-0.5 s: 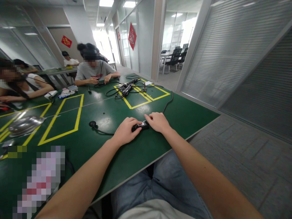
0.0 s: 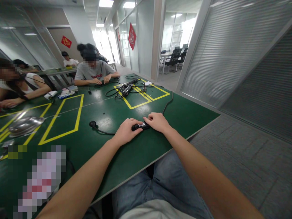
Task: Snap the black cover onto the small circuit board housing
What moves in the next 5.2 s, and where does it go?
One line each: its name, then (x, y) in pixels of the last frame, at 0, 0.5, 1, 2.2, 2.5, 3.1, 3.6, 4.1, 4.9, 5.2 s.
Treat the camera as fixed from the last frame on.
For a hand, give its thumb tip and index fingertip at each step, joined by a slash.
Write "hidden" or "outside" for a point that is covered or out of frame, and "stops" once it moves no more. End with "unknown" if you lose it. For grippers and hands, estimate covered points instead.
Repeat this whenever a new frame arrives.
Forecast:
black plastic cover with white label: (140, 125) (133, 118) (133, 121) (133, 120) (133, 120) (142, 125) (142, 125) (133, 119) stops
left hand: (141, 129)/(143, 125) (133, 121)/(132, 118) (133, 121)/(131, 128) (133, 121)/(130, 131) (133, 122)/(130, 124) (141, 129)/(144, 124) (141, 129)/(143, 123) (132, 121)/(131, 116) (134, 121)/(131, 129) (135, 122)/(131, 130)

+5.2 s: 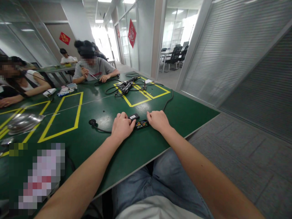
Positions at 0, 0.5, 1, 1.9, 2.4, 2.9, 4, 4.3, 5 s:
black plastic cover with white label: (134, 118) (133, 118) (141, 123) (133, 119) (133, 118) (134, 118) (141, 123) (141, 124) (134, 119)
left hand: (134, 121)/(130, 129) (131, 121)/(133, 116) (139, 127)/(143, 123) (130, 120)/(131, 115) (135, 120)/(131, 127) (135, 121)/(130, 127) (141, 127)/(145, 122) (141, 128)/(143, 120) (133, 120)/(132, 119)

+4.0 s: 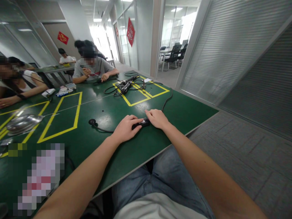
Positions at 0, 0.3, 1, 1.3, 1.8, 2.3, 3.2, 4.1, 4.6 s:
black plastic cover with white label: (141, 122) (140, 123) (134, 118) (135, 118) (134, 118) (134, 117) (140, 123) (139, 122) (135, 118)
left hand: (141, 126)/(144, 121) (140, 127)/(143, 119) (132, 119)/(132, 118) (134, 120)/(131, 127) (134, 119)/(131, 127) (134, 119)/(130, 126) (139, 125)/(141, 122) (138, 124)/(140, 120) (132, 119)/(131, 120)

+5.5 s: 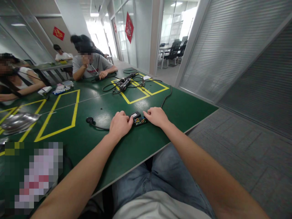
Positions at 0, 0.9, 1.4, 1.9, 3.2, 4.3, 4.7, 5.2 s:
left hand: (132, 117)/(130, 124) (133, 116)/(129, 124) (132, 117)/(132, 114) (132, 115)/(133, 111) (132, 115)/(130, 109) (133, 117)/(129, 126) (134, 118)/(129, 122) (131, 116)/(132, 112)

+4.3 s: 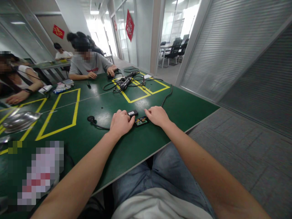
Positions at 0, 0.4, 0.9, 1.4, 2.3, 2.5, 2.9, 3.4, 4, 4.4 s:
black plastic cover with white label: (132, 114) (133, 114) (134, 112) (140, 119) (135, 113) (133, 113) (133, 114) (133, 114) (137, 113) (140, 119)
left hand: (134, 117)/(129, 125) (134, 117)/(130, 122) (132, 115)/(132, 111) (139, 124)/(143, 118) (134, 116)/(134, 110) (131, 116)/(130, 109) (133, 116)/(128, 122) (132, 116)/(129, 124) (136, 117)/(138, 111) (139, 123)/(143, 117)

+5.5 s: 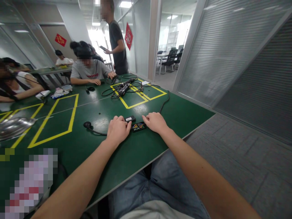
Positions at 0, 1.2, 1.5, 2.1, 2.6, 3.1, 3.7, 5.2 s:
black plastic cover with white label: (130, 119) (137, 125) (137, 126) (135, 124) (129, 120) (130, 121) (129, 123) (140, 128)
left hand: (131, 122)/(127, 130) (136, 128)/(140, 123) (136, 129)/(140, 124) (135, 126)/(137, 121) (127, 121)/(126, 120) (130, 124)/(128, 133) (129, 126)/(126, 119) (137, 132)/(138, 125)
right hand: (142, 116)/(146, 123) (143, 113)/(145, 122) (138, 118)/(146, 125) (140, 117)/(145, 124) (142, 116)/(146, 123) (142, 119)/(148, 126) (144, 123)/(148, 128) (141, 132)/(138, 127)

